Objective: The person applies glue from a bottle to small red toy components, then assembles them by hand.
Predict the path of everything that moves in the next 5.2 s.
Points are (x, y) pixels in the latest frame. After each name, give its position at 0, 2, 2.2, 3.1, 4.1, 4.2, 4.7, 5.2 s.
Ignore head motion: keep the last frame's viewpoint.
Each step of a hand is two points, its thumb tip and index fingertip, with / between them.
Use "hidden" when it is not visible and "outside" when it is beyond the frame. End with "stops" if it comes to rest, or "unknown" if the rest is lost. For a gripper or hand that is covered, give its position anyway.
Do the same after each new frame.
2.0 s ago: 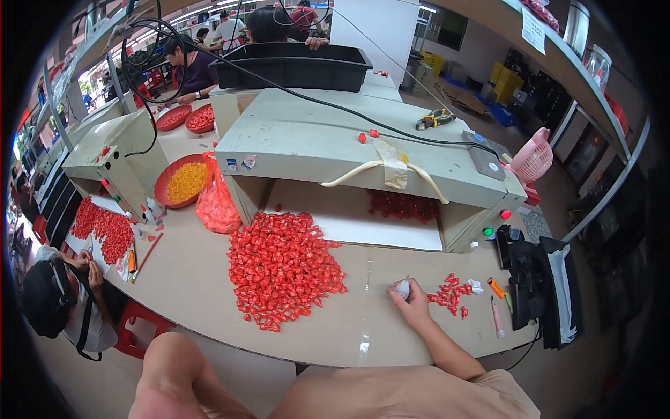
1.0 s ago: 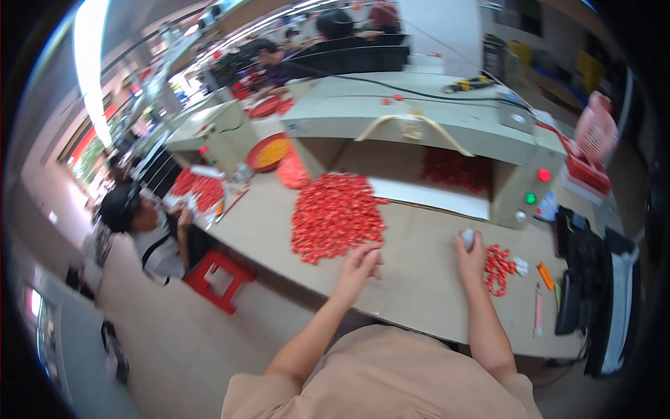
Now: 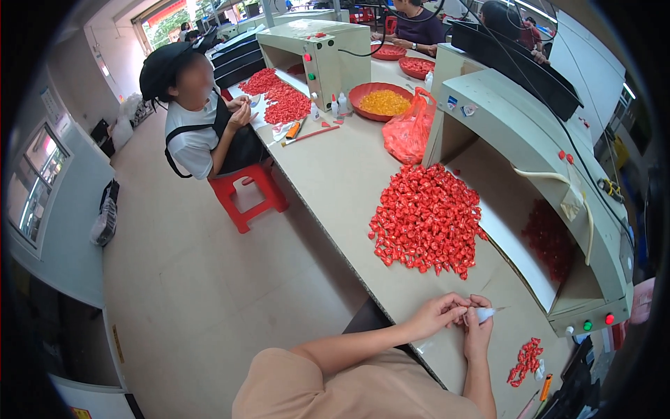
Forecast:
small white glue bottle: (483, 314) (492, 314) (493, 312) (512, 315) (517, 316) (521, 317) (522, 324) (521, 318)
red toy component: (468, 308) (478, 303) (478, 301) (500, 299) (488, 287) (488, 287) (494, 295) (492, 293)
left hand: (462, 310)/(466, 306) (357, 312)/(364, 318) (361, 312)/(363, 308) (496, 305)/(502, 299) (485, 286)/(491, 282) (484, 284)/(491, 282) (487, 287)/(494, 290) (487, 288)/(493, 291)
right hand: (470, 309)/(473, 299) (479, 308)/(483, 301) (479, 304)/(484, 296) (500, 304)/(511, 294) (515, 316)/(514, 313) (519, 317)/(520, 316) (523, 323)/(521, 323) (527, 319)/(519, 321)

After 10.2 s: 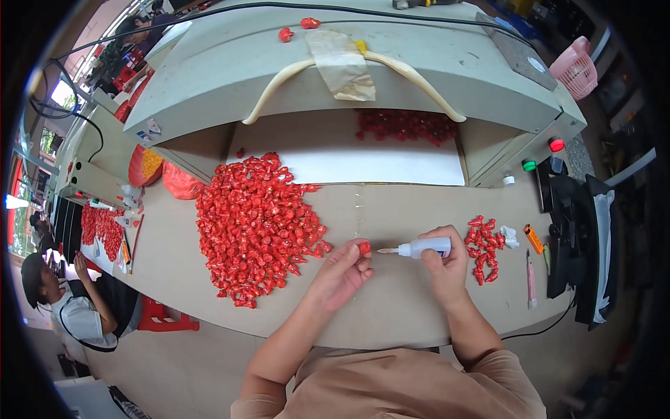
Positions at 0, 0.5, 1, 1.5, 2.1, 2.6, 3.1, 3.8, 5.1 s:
small white glue bottle: (426, 247) (414, 260) (412, 261) (412, 261) (413, 260) (414, 260) (414, 260) (422, 247) (424, 232)
red toy component: (364, 248) (364, 251) (366, 251) (367, 251) (367, 251) (366, 250) (365, 248) (359, 243) (360, 235)
right hand: (421, 250)/(426, 240) (395, 271)/(415, 251) (394, 272)/(415, 252) (394, 272)/(414, 252) (394, 271)/(415, 251) (394, 271)/(416, 252) (393, 270)/(417, 252) (412, 250)/(424, 244) (396, 233)/(393, 224)

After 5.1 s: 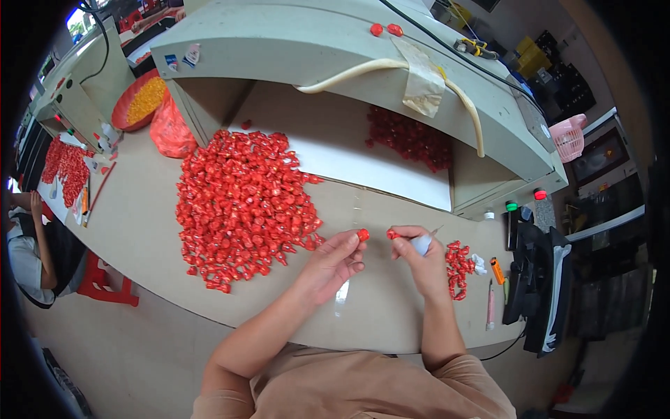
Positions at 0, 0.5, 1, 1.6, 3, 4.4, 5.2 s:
small white glue bottle: (422, 243) (412, 260) (409, 264) (412, 264) (400, 267) (394, 257) (396, 263)
red toy component: (362, 235) (374, 248) (372, 249) (375, 252) (365, 258) (361, 248) (362, 258)
small red toy component: (393, 234) (383, 247) (380, 249) (382, 252) (371, 260) (366, 248) (367, 258)
left hand: (351, 237)/(362, 233) (363, 249)/(371, 246) (364, 249)/(370, 246) (367, 256)/(370, 251) (360, 263)/(362, 257) (356, 251)/(358, 246) (355, 264)/(356, 257)
right hand: (397, 240)/(394, 232) (388, 255)/(389, 246) (385, 257)/(387, 248) (388, 260)/(388, 252) (376, 266)/(376, 258) (371, 254)/(371, 249) (372, 265)/(372, 258)

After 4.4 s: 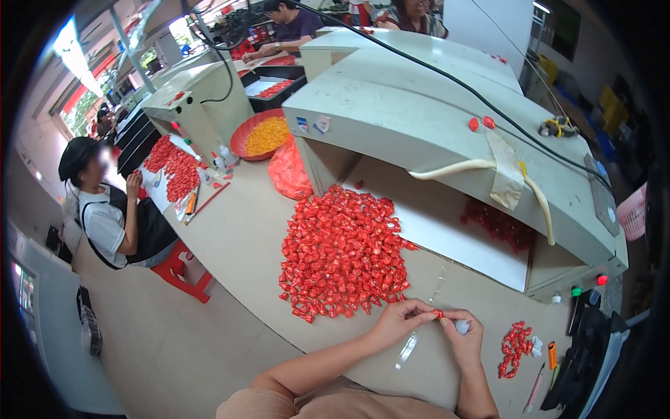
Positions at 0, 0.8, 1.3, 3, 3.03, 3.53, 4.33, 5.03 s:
left hand: (431, 315)/(434, 311) (427, 326)/(430, 321) stops

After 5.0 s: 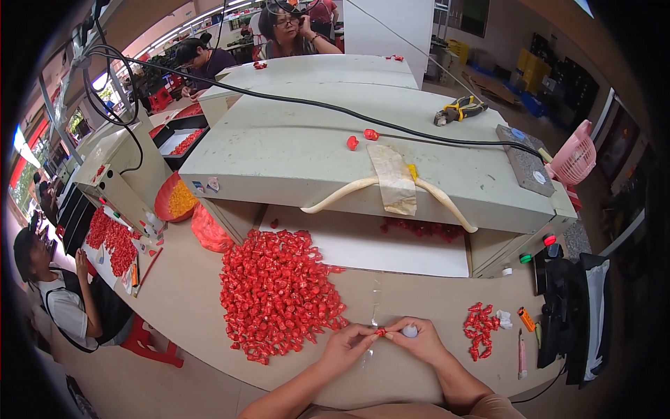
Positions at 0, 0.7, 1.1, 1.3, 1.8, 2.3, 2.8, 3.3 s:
small white glue bottle: (409, 330) (411, 329) (386, 324) (391, 321) (389, 325) (403, 329) stops
red toy component: (379, 332) (380, 329) (362, 327) (366, 322) (365, 327) (372, 330) stops
small red toy component: (383, 332) (384, 330) (366, 327) (370, 322) (370, 326) (376, 330) stops
left hand: (373, 338)/(374, 333) (374, 335)/(375, 330) (361, 334)/(359, 330) (359, 330)/(358, 324) (359, 333)/(358, 327) (366, 335)/(369, 329) stops
right hand: (389, 335)/(388, 332) (393, 330)/(391, 328) (373, 332)/(370, 326) (376, 326)/(372, 321) (377, 329)/(375, 325) (383, 333)/(381, 329) stops

